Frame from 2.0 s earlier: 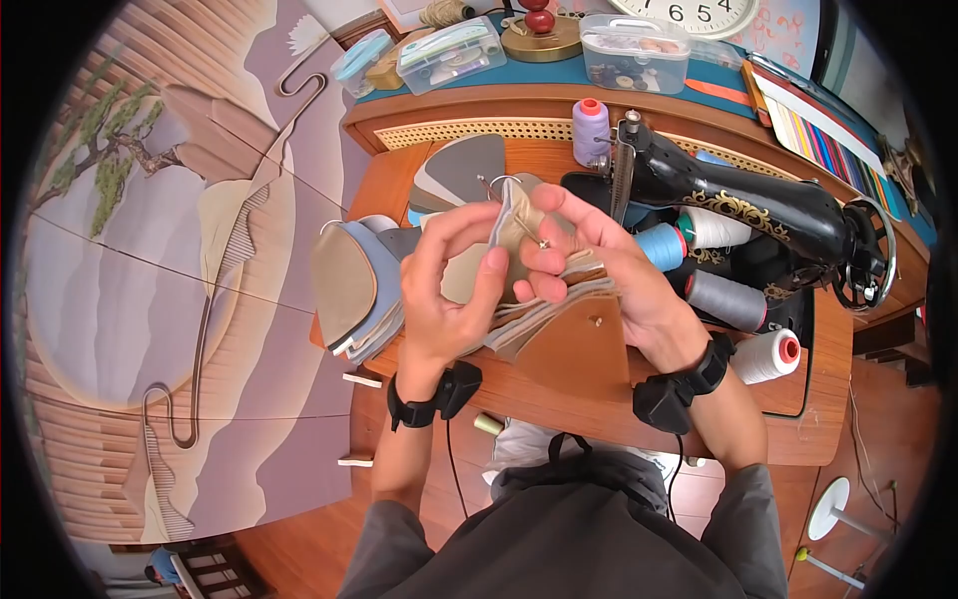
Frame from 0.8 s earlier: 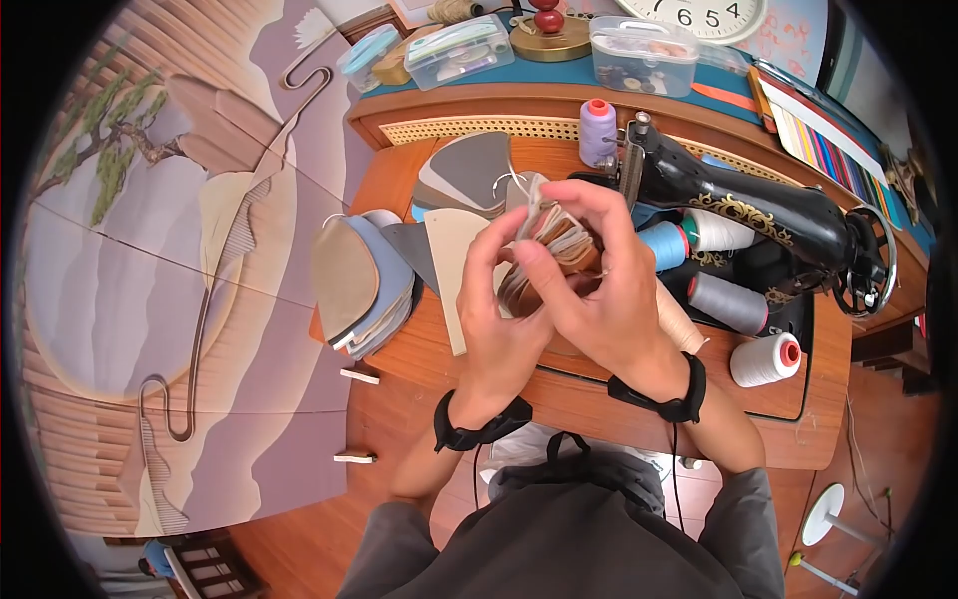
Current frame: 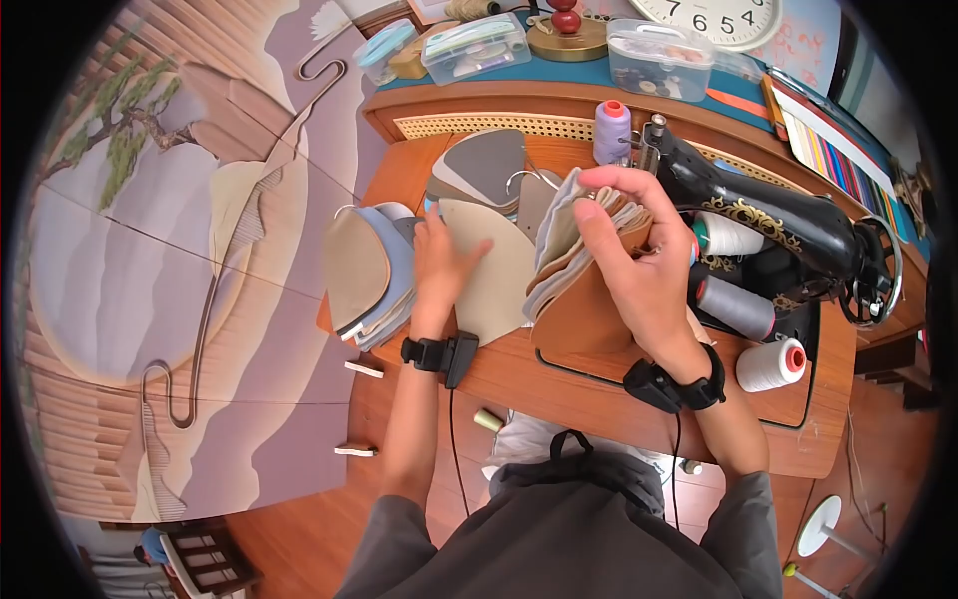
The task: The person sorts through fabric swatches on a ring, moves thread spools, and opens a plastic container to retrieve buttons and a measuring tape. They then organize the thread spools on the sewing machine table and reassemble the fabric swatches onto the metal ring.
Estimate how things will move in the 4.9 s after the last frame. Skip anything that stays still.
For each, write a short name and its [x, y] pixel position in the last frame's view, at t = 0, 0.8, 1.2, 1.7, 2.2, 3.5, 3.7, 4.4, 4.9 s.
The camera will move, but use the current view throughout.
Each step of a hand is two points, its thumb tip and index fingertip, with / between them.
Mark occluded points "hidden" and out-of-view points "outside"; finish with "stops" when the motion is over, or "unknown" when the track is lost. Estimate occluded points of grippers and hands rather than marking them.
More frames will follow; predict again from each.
brown and neutral swatch bundle on a metal ring: [581, 267] [581, 278] [576, 287] [572, 290] [558, 286] [571, 277] [588, 276] [587, 275] [586, 259]
beige fabric swatch: [488, 270] [538, 257] [539, 246] [483, 242] [467, 272] [533, 270] [555, 264] [583, 272] [684, 256]
dark gray leather swatch: [409, 229] [409, 229] [409, 229] [409, 229] [409, 229] [409, 229] [409, 229] [409, 229] [469, 265]
left hand: [473, 236]/[440, 210] [472, 227]/[460, 201] [458, 225]/[451, 205] [479, 247]/[497, 217] [524, 287]/[517, 212] [520, 294]/[524, 224] [457, 208]/[441, 192] [445, 230]/[410, 217] [422, 207]/[424, 187]
right hand: [581, 206]/[587, 181] [567, 233]/[563, 223] [559, 242]/[555, 234] [567, 232]/[566, 225] [576, 223]/[573, 209] [554, 234]/[559, 190] [585, 202]/[585, 184] [576, 212]/[575, 197] [574, 217]/[576, 207]

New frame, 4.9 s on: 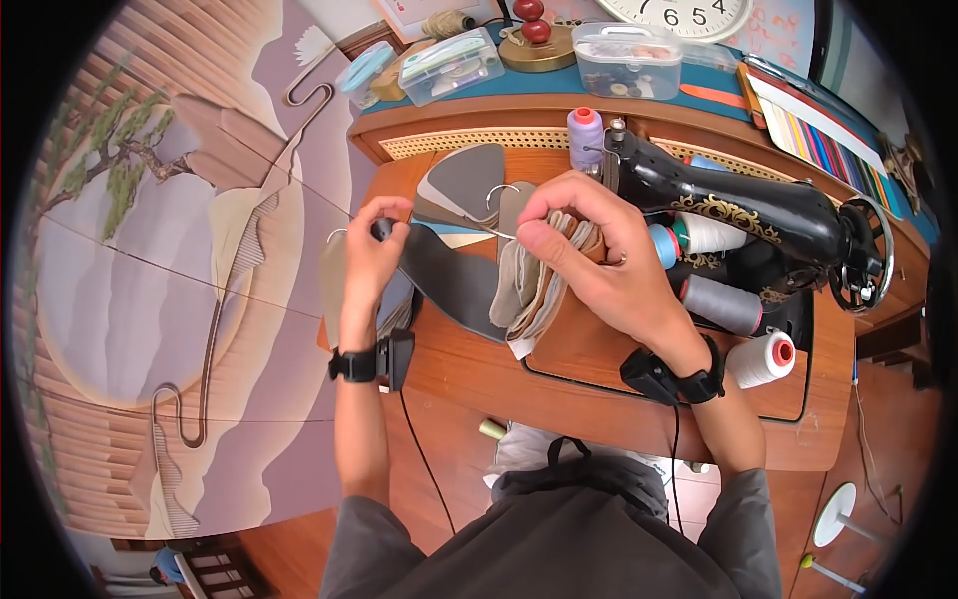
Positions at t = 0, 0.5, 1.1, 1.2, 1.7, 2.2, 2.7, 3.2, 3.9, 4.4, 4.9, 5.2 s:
brown and neutral swatch bundle on a metal ring: [539, 273] [534, 269] [533, 277] [534, 276] [545, 300] [545, 298] [550, 302] [547, 302] [557, 298] [541, 286] [513, 275] [500, 277]
beige fabric swatch: [506, 285] [499, 277] [499, 277] [500, 276] [492, 268] [502, 269] [505, 290] [512, 321] hidden hidden hidden hidden
dark gray leather swatch: [451, 282] [466, 310] [443, 274] [446, 286] [457, 275] [479, 279] [477, 288] [474, 301] [506, 295] [503, 305] [474, 299] [459, 309]
left hand: [403, 229]/[404, 209] [458, 253]/[463, 226] [409, 253]/[391, 221] [425, 251]/[402, 219] [429, 237]/[417, 217] [452, 249]/[447, 226] [456, 269]/[468, 245] [460, 264]/[447, 248] [490, 274]/[488, 255] [572, 318]/[517, 235] [536, 299]/[478, 234] [516, 286]/[451, 241]
right hand: [523, 233]/[528, 223] [524, 228]/[526, 220] [524, 226]/[526, 219] [525, 227]/[526, 217] [514, 260]/[521, 248] [519, 250]/[527, 241] [524, 258]/[530, 250] [522, 251]/[525, 247] [534, 241]/[530, 235] [512, 272]/[529, 211] [507, 330]/[490, 221] [526, 277]/[518, 202]

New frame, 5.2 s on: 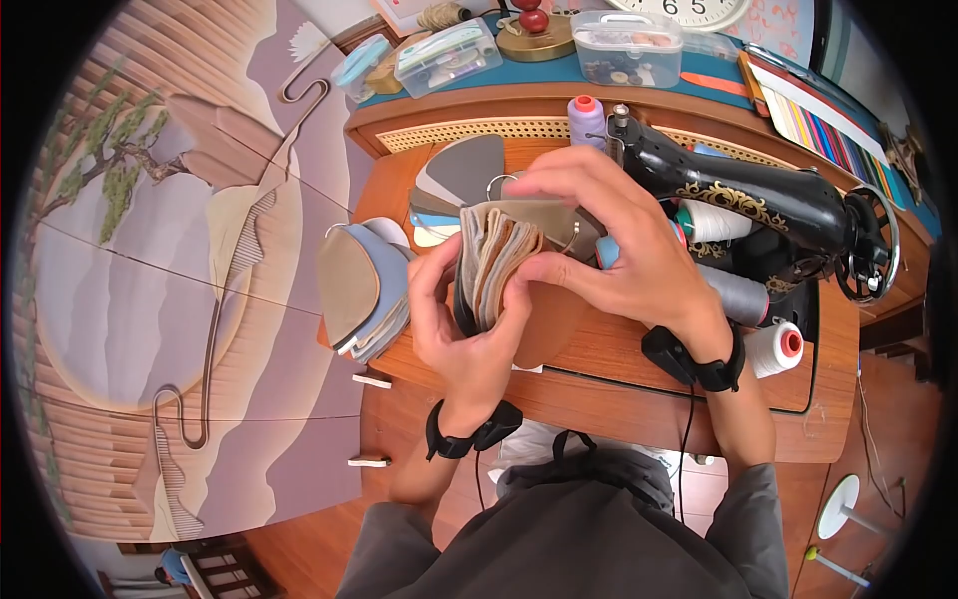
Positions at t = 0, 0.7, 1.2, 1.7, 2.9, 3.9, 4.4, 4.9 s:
brown and neutral swatch bundle on a metal ring: [503, 267] [493, 273] [501, 275] [501, 288] [490, 269] [477, 261] [510, 275] [507, 274]
dark gray leather swatch: [461, 299] [464, 293] [469, 292] [471, 269] hidden hidden [470, 264] hidden
left hand: [520, 276]/[452, 231] [524, 279]/[456, 229] [527, 278]/[467, 223] [471, 290]/[460, 227] [516, 276]/[457, 211] [510, 271]/[436, 219] [481, 284]/[448, 233] [503, 300]/[440, 240]
right hand: [531, 267]/[521, 188] [524, 280]/[542, 234] [539, 274]/[560, 264] [544, 268]/[552, 255] [538, 272]/[544, 262] [518, 267]/[527, 254] [531, 237]/[542, 225] [528, 248]/[544, 230]

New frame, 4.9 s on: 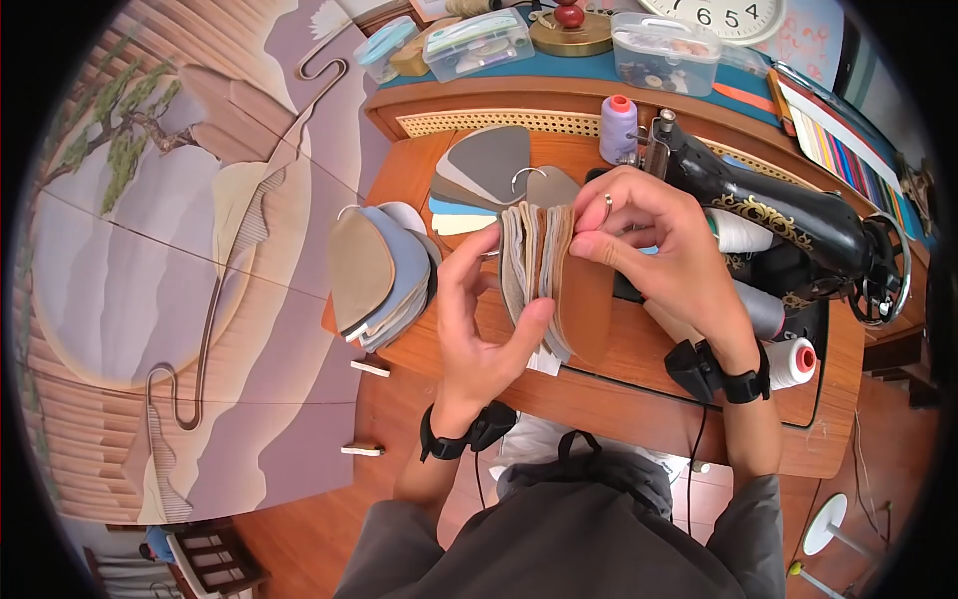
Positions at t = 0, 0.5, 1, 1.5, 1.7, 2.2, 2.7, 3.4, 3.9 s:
brown and neutral swatch bundle on a metal ring: [551, 270] [525, 269] [572, 279] [555, 276] stops
left hand: [541, 296]/[483, 228] [550, 293]/[479, 219] [528, 258]/[493, 196] [529, 261]/[486, 225] [526, 260]/[490, 233] [528, 263]/[504, 249] [519, 259]/[504, 236] [537, 266]/[518, 235] [535, 267]/[514, 234]
right hand: [576, 244]/[592, 227] [563, 270]/[564, 222] [559, 279]/[562, 249] [548, 272]/[559, 212] [553, 279]/[560, 212] [556, 276]/[565, 213] [555, 271]/[564, 212] [564, 268]/[564, 210] [568, 269]/[561, 214]

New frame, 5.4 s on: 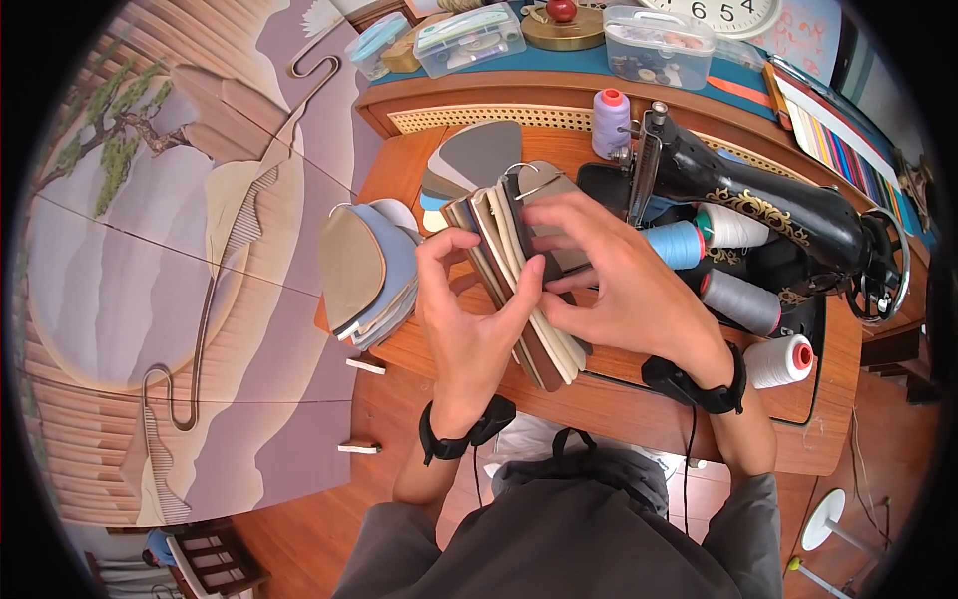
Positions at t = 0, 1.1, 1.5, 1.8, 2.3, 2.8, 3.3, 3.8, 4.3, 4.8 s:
brown and neutral swatch bundle on a metal ring: [521, 282] [553, 285] [562, 283] [565, 279] [569, 279] [579, 285] [570, 280] [568, 281] [570, 278] [539, 299]
dark gray leather swatch: [557, 240] [560, 294] [571, 292] [573, 288] [576, 289] [588, 295] [580, 289] [581, 287] [582, 287] [563, 310]
tan, blue and gray swatch bundle on a ring: [368, 273] [368, 273] [374, 269] [376, 267] [345, 229] [434, 279] [432, 283] [423, 280] [437, 267] [414, 287]
left hand: [525, 261]/[476, 236] [387, 257]/[370, 239] [340, 245]/[344, 266] [345, 241]/[357, 252] [340, 224]/[303, 212] [443, 313]/[444, 268] [418, 301]/[373, 266] [362, 235]/[355, 224] [425, 221]/[401, 184] [552, 313]/[479, 242]
right hand: [538, 293]/[532, 222] [543, 237]/[548, 201] [548, 225]/[555, 188] [554, 223]/[558, 188] [553, 222]/[558, 194] [567, 223]/[562, 192] [562, 225]/[563, 197] [563, 229]/[562, 201] [558, 231]/[558, 199] [545, 266]/[524, 217]

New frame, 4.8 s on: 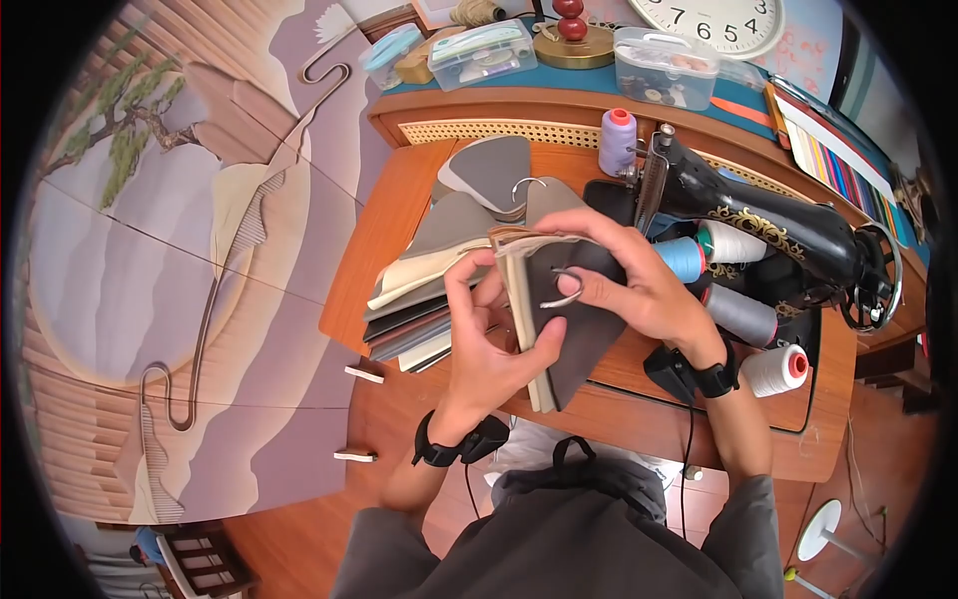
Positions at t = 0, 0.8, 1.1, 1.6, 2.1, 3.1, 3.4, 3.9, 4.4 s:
brown and neutral swatch bundle on a metal ring: [554, 307] [577, 302] [588, 292] [601, 287] stops
tan, blue and gray swatch bundle on a ring: [425, 288] [425, 288] [425, 288] [492, 283] [487, 284] [478, 293] [469, 295] [459, 296] [459, 296]
left hand: [566, 321]/[497, 252] [557, 341]/[536, 287] [492, 311]/[487, 276] [456, 269]/[462, 243] [474, 253]/[489, 223] [466, 294]/[465, 268] [450, 305]/[443, 269] [467, 315]/[458, 286] [542, 333]/[527, 284]
right hand: [562, 276]/[541, 230] [545, 309]/[587, 245] [583, 275]/[611, 235] [590, 270]/[615, 225] [592, 271]/[617, 225] [592, 266]/[616, 221] [594, 265]/[620, 220] [589, 265]/[624, 227] [589, 256]/[630, 228]

